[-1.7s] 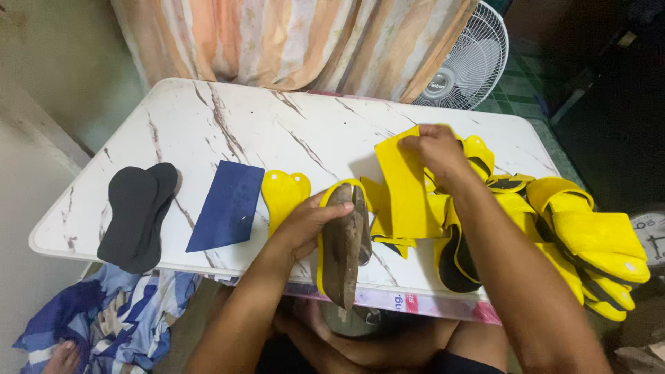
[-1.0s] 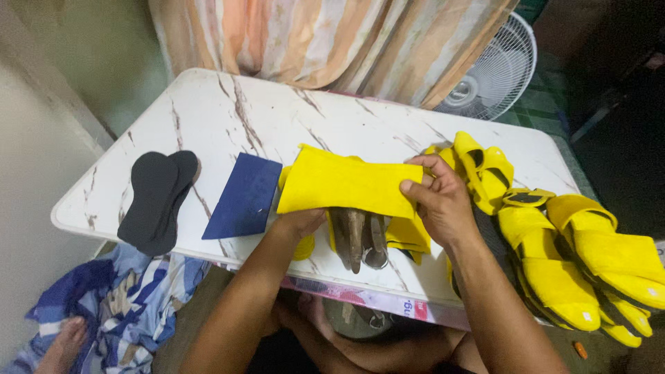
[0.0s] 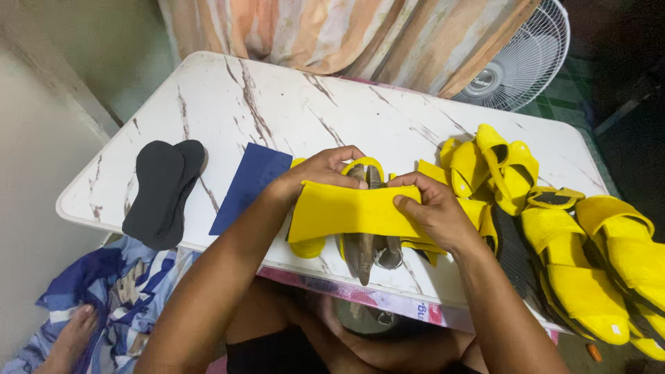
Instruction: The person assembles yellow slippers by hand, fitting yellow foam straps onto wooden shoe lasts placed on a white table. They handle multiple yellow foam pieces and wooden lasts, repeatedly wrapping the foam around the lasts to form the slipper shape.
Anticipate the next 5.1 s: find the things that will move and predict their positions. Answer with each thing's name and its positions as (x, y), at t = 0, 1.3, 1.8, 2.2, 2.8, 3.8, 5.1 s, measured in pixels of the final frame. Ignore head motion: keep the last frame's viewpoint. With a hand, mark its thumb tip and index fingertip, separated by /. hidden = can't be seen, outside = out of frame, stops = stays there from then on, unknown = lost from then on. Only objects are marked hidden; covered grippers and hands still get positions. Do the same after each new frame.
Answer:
yellow foam strap: (353, 211) (362, 212) (363, 213) (378, 227) (385, 238) (387, 233) (382, 227)
yellow slipper sole with black underside: (342, 237) (350, 241) (350, 245) (358, 251) (366, 259) (385, 195) (380, 189)
wooden shoe last: (359, 234) (370, 239) (370, 241) (379, 249) (386, 254) (386, 256) (388, 250)
left hand: (361, 188)/(368, 172) (370, 199)/(380, 182) (370, 209)/(378, 183) (385, 224)/(393, 189) (393, 239)/(406, 197) (390, 234)/(403, 202) (384, 228)/(392, 197)
right hand: (395, 201)/(390, 192) (387, 194)/(399, 193) (393, 197)/(403, 193) (408, 219)/(420, 208) (413, 233)/(431, 218) (416, 223)/(428, 219) (417, 201)/(420, 195)

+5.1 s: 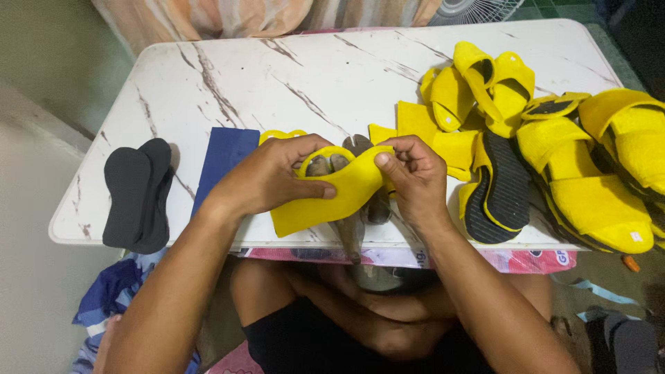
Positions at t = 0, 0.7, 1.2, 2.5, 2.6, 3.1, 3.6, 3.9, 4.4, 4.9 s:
yellow foam strap: (341, 192) (327, 200) (313, 178) (318, 170) (320, 170) (322, 174) (319, 177) (316, 181) (307, 183) (299, 172)
yellow slipper sole with black underside: (324, 153) (327, 155) (305, 130) (298, 134) (299, 133) (304, 135) (306, 136) (308, 137) (355, 214) (351, 210)
wooden shoe last: (345, 216) (343, 218) (338, 206) (329, 204) (329, 206) (331, 206) (332, 209) (333, 211) (331, 215) (325, 207)
left hand: (335, 194)/(340, 159) (329, 195)/(338, 162) (306, 171)/(316, 133) (306, 170)/(316, 139) (306, 170)/(315, 140) (310, 173)/(319, 142) (311, 175)/(321, 146) (311, 177)/(321, 146) (298, 175)/(311, 136) (286, 162)/(300, 120)
right hand: (378, 155)/(381, 149) (345, 158)/(338, 151) (347, 152)/(331, 149) (357, 147)/(370, 134) (358, 152)/(367, 133) (357, 155)/(361, 144) (353, 152)/(354, 142) (345, 152)/(340, 145) (332, 150)/(314, 145) (330, 165)/(307, 166)

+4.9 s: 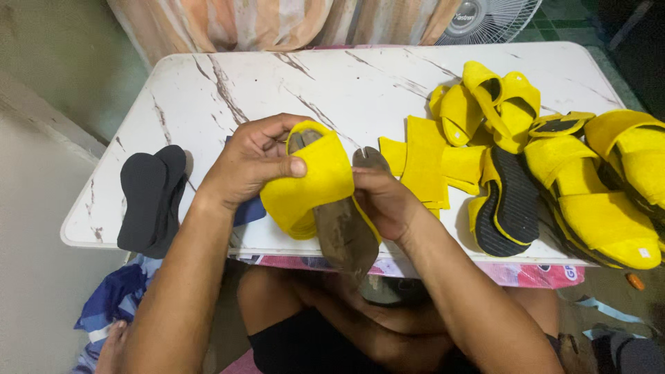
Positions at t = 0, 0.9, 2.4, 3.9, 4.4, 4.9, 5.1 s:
yellow foam strap: (314, 179) (315, 172) (431, 175) (348, 166) (338, 175) (343, 175) (346, 175)
yellow slipper sole with black underside: (364, 216) (322, 212) (338, 178) (337, 201) (333, 203) stops
wooden shoe last: (338, 213) (340, 196) (369, 186) (358, 199) (350, 205) stops
left hand: (304, 168)/(317, 129) (327, 150)/(338, 123) (351, 182)/(366, 146) (344, 176)/(342, 158) (338, 184)/(341, 168) (329, 172)/(338, 164) (332, 165)/(323, 157)
right hand: (343, 173)/(320, 173) (336, 234)/(367, 187) (455, 157)/(430, 140) (361, 167)/(357, 144) (363, 163)/(350, 131) (368, 156)/(352, 138) (372, 152)/(356, 136)

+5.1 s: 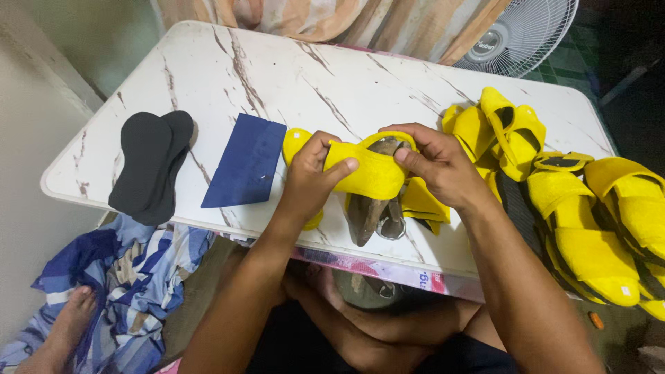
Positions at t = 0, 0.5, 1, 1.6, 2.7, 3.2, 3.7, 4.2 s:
yellow foam strap: (366, 171) (373, 167) (372, 167) (370, 167) (390, 165) (392, 163) (393, 186) (389, 159)
yellow slipper sole with black underside: (348, 199) (352, 197) (354, 195) (350, 196) (357, 194) (354, 197) (356, 227) (395, 192)
wooden shoe last: (367, 204) (372, 199) (372, 200) (370, 201) (384, 198) (382, 202) (393, 220) hidden
left hand: (353, 160)/(346, 150) (353, 145)/(348, 144) (353, 146)/(349, 144) (352, 143)/(348, 140) (365, 146)/(372, 154) (348, 154)/(365, 161) (373, 191)/(395, 195) (396, 195)/(365, 178)
right hand: (396, 154)/(381, 136) (405, 154)/(392, 136) (389, 177)/(391, 137) (386, 179)/(389, 139) (409, 165)/(413, 130) (419, 159)/(420, 122) (419, 174)/(407, 124) (445, 150)/(407, 140)

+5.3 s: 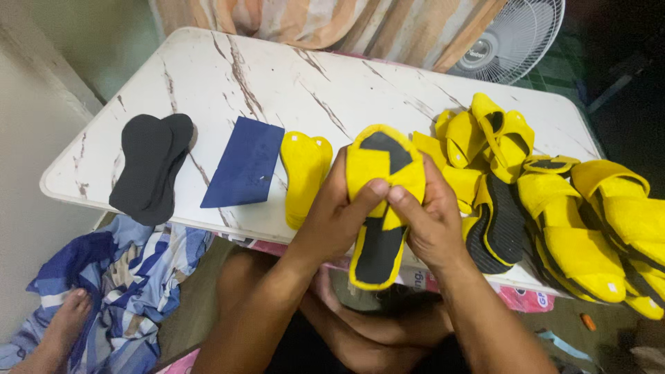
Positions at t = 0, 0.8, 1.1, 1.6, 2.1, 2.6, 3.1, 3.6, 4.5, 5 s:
yellow foam strap: (384, 175) (373, 152) (375, 153) (376, 125) (337, 122) (323, 138) (351, 171) (361, 202) (354, 146) (366, 139)
yellow slipper sole with black underside: (382, 208) (373, 177) (378, 176) (376, 164) (336, 135) (323, 159) (349, 182) (365, 187) (353, 173) (366, 160)
wooden shoe last: hidden hidden hidden (403, 209) (355, 210) (364, 192) (369, 177) (376, 151) stops
yellow foam insole: (301, 177) (301, 177) (301, 177) (301, 177) (301, 177) (301, 177) (301, 177) (301, 177) (301, 177) (283, 162)
left hand: (383, 181)/(383, 157) (363, 128)/(368, 119) (381, 167)/(371, 130) (366, 139)/(369, 102) (289, 111)/(349, 101) (277, 110)/(342, 104) (322, 140)/(376, 144) (327, 196)/(387, 155) (321, 148)/(317, 125) (320, 194)/(311, 164)
right hand: (397, 183)/(392, 150) (375, 176)/(404, 124) (380, 181)/(393, 137) (410, 197)/(390, 179) (364, 246)/(379, 204) (358, 204)/(368, 181) (383, 176)/(394, 129) (386, 222)/(428, 143) (358, 194)/(389, 148) (366, 177)/(373, 142)

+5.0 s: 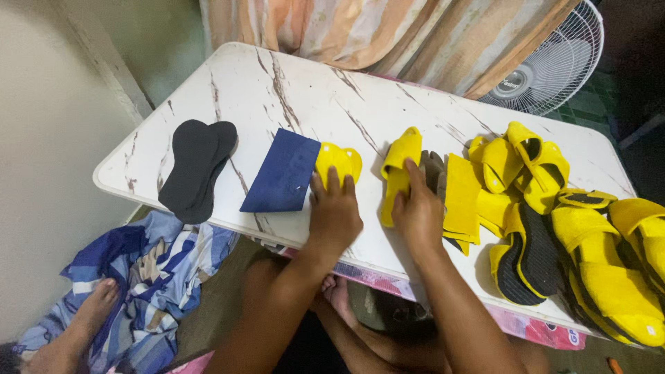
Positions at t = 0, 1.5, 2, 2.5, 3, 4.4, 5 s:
yellow foam strap: (401, 156) (386, 163) (386, 163) (386, 163) (376, 135) (347, 123) (347, 123)
yellow slipper sole with black underside: (399, 177) (381, 187) (385, 187) (385, 187) (372, 147) (343, 139) (343, 139)
wooden shoe last: (426, 168) (426, 168) (426, 168) (426, 168) (426, 168) (389, 164) (378, 153)
wooden shoe last: (437, 177) (437, 177) (437, 177) (437, 177) (437, 177) (416, 179) (393, 192)
yellow foam insole: (331, 171) (336, 170) (345, 151) (322, 138) (374, 144) (370, 202) (366, 204)
stack of yellow foam insoles: (351, 169) (351, 169) (342, 186) (321, 172) (312, 155) stops
blue sheet: (283, 172) (283, 172) (283, 172) (259, 153) (266, 160) stops
left hand: (350, 206)/(344, 175) (317, 165)/(324, 158) (326, 175)/(327, 152) (310, 165)/(305, 142) (354, 187)/(348, 147) (330, 181)/(335, 167) (330, 185)/(339, 172)
right hand: (398, 193)/(408, 160) (389, 212)/(395, 199) (311, 234)/(331, 192) (301, 216)/(319, 180) (348, 178)/(349, 161) (375, 185)/(390, 160) (353, 162)/(375, 157)

